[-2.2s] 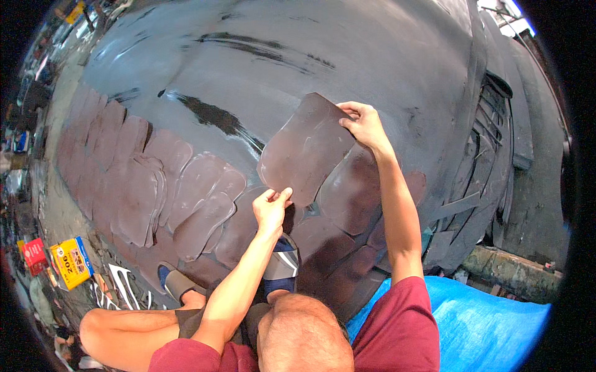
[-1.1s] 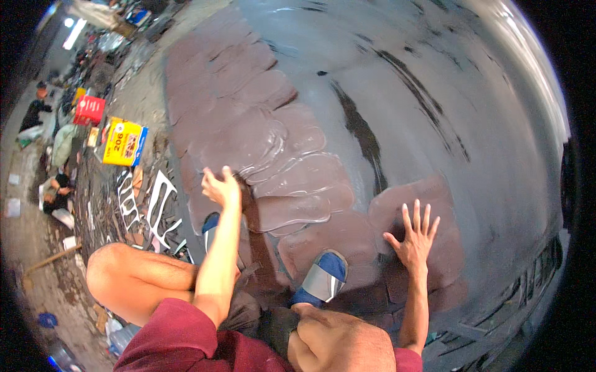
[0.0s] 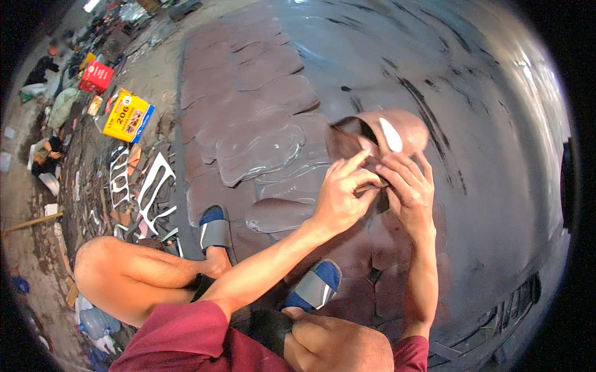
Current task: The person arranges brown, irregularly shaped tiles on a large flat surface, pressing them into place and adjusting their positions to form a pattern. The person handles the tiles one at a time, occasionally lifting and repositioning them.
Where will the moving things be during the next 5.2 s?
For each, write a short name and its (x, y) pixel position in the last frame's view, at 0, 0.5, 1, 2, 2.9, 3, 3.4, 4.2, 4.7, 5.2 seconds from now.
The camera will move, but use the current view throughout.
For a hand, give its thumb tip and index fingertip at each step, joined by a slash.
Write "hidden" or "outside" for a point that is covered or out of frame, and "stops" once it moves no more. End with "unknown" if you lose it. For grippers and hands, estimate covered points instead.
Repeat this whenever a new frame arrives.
brown tile with white teardrops underneath: (363, 138) (405, 164) (403, 165) hidden hidden hidden hidden hidden hidden hidden
brown rounded tile: (391, 135) (397, 294) (451, 238) (407, 171) (393, 178) stops
brown rounded tile: hidden hidden hidden (255, 142) (255, 142) (255, 142) (248, 143) (379, 125) (374, 129) (371, 129)
left hand: (369, 190)/(372, 178) (382, 171)/(365, 145) (394, 186)/(401, 171) (360, 184)/(360, 185) (352, 185)/(349, 179) (310, 161)/(300, 156) (228, 136)/(207, 129) (350, 143)/(345, 141) (347, 150)/(333, 138) (281, 118)/(273, 113)
right hand: (387, 189)/(382, 165) (438, 303)/(444, 292) (476, 284)/(485, 275) (443, 171)/(449, 159) (409, 192)/(421, 174) (395, 208)/(403, 190) (392, 209)/(401, 194) (410, 132)/(417, 121) (410, 137)/(419, 127) (404, 172)/(416, 156)

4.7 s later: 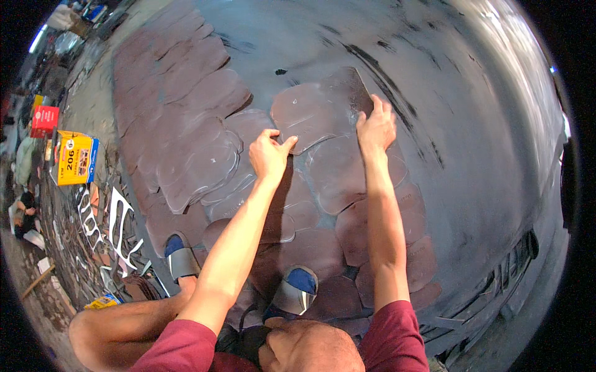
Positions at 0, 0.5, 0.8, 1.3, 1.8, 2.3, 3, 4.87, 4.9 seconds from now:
brown rounded tile: (197, 166) (197, 166) (197, 166) (204, 165) (206, 162) (199, 110) (293, 69) (282, 71) (282, 71)
brown rounded tile: hidden hidden hidden hidden hidden hidden (195, 165) (267, 31) (266, 30)
left hand: (294, 140)/(276, 129) (208, 126)/(202, 121) (164, 153)/(163, 140) (182, 177)/(170, 164) (192, 196)/(178, 199) (242, 98)/(234, 85) (262, 99)/(255, 100) (240, 66)/(233, 65) (240, 65)/(234, 63)
right hand: (368, 110)/(377, 97) (364, 157)/(376, 136) (351, 198)/(358, 176) (251, 135)/(245, 106) (234, 74)/(224, 59) (310, 51)/(306, 49) (324, 65)/(322, 59) (297, 29)/(298, 22) (297, 27)/(298, 19)

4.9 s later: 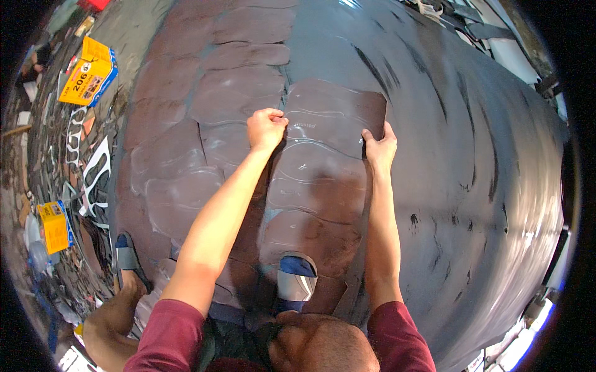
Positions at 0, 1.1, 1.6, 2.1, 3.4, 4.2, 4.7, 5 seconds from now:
brown rounded tile: hidden (226, 203) (227, 72) (210, 188) (206, 127) (162, 167) (187, 99) (213, 3)
narrow brown sole-shaped tile: hidden hidden (193, 268) (37, 222) (124, 245) stops
left hand: (284, 120)/(281, 111) (190, 251)/(170, 250) (171, 266)/(156, 273) (24, 206)/(16, 182) (173, 192)/(159, 171) (141, 184)/(143, 163) (115, 158)/(105, 149) (190, 27)/outside
right hand: (367, 130)/(377, 119) (259, 205)/(240, 199) (307, 75)/(325, 58) (252, 163)/(233, 159) (255, 105)/(227, 83) (189, 147)/(184, 145) (219, 59)/(202, 21) (216, 24)/outside

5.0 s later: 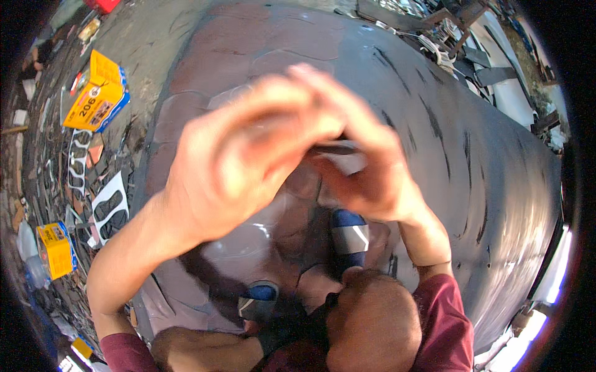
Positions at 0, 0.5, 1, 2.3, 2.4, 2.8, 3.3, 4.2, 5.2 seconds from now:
brown rounded tile: (331, 149) (368, 133) stops
brown rounded tile: hidden (255, 171) (255, 171) (417, 94) (392, 80) (366, 88) (370, 85) stops
left hand: (293, 158)/(308, 112) (328, 137)/(318, 128) (320, 140)/(312, 131) (381, 81)/(371, 54) (364, 73)/(351, 54) (329, 79)/(322, 71) (333, 76)/(328, 68) (229, 142)/(194, 151) (344, 41)/(338, 29)
right hand: (318, 158)/(317, 80) (397, 138)/(406, 126) (392, 138)/(401, 125) (443, 121)/(430, 111) (426, 101)/(422, 92) (395, 88)/(393, 81) (397, 89)/(399, 81) (373, 163)/(383, 141) (412, 59)/(417, 53)

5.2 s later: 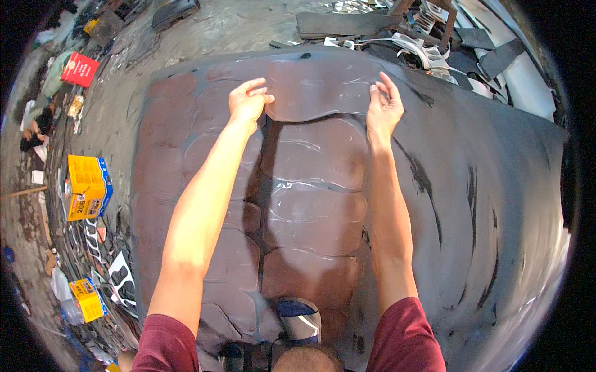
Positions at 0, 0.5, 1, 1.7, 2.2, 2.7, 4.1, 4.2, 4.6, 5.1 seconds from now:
stack of brown tiles: hidden hidden hidden hidden (123, 330) (132, 318) (107, 357) (112, 367) outside outside
small bunch of brown tiles: hidden hidden hidden hidden hidden (223, 309) outside outside outside hidden
left hand: (273, 97)/(266, 80) (280, 96)/(278, 81) (311, 123)/(280, 97) (118, 274)/(112, 257) (153, 350)/(147, 345) (138, 337)/(145, 343) (136, 365)/(134, 367) (139, 367)/outside outside outside
right hand: (374, 87)/(382, 74) (368, 103)/(375, 93) (290, 86)/(293, 70) (356, 151)/(367, 133) (217, 284)/(204, 271) (226, 315)/(214, 292) unknown

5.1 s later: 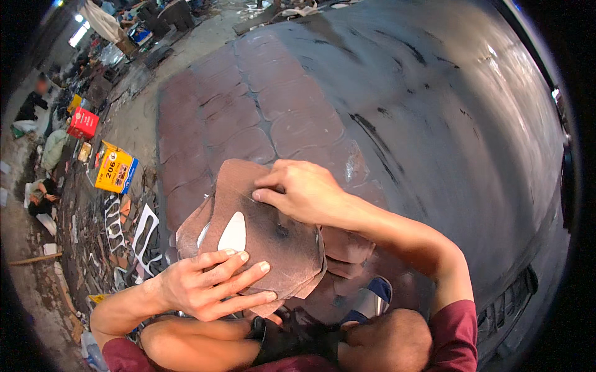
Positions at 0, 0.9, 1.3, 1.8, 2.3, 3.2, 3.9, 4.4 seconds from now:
stack of brown tiles: (256, 232) (219, 193) (234, 182) stops
brown tile with white teardrops underneath: hidden (328, 233) (328, 233) (326, 233) (415, 276) (448, 283) (437, 281) (435, 288)
brown tile with white teardrops underneath: hidden hidden hidden (344, 249) (344, 249) (344, 249) (344, 249) (324, 241)
left hand: (243, 294)/(273, 288) (188, 176)/(190, 147) (249, 152)/(268, 139) (310, 222)/(313, 213) (418, 262)/(418, 233) (445, 286)/(448, 275) (421, 293)/(427, 274) (320, 229)/(302, 218)
right hand: (268, 195)/(264, 185) (396, 257)/(396, 257) (458, 360)/(469, 361) (425, 298)/(435, 288) (443, 283)/(444, 266) (457, 305)/(468, 295) (444, 304)/(457, 306) (450, 275)/(463, 265)

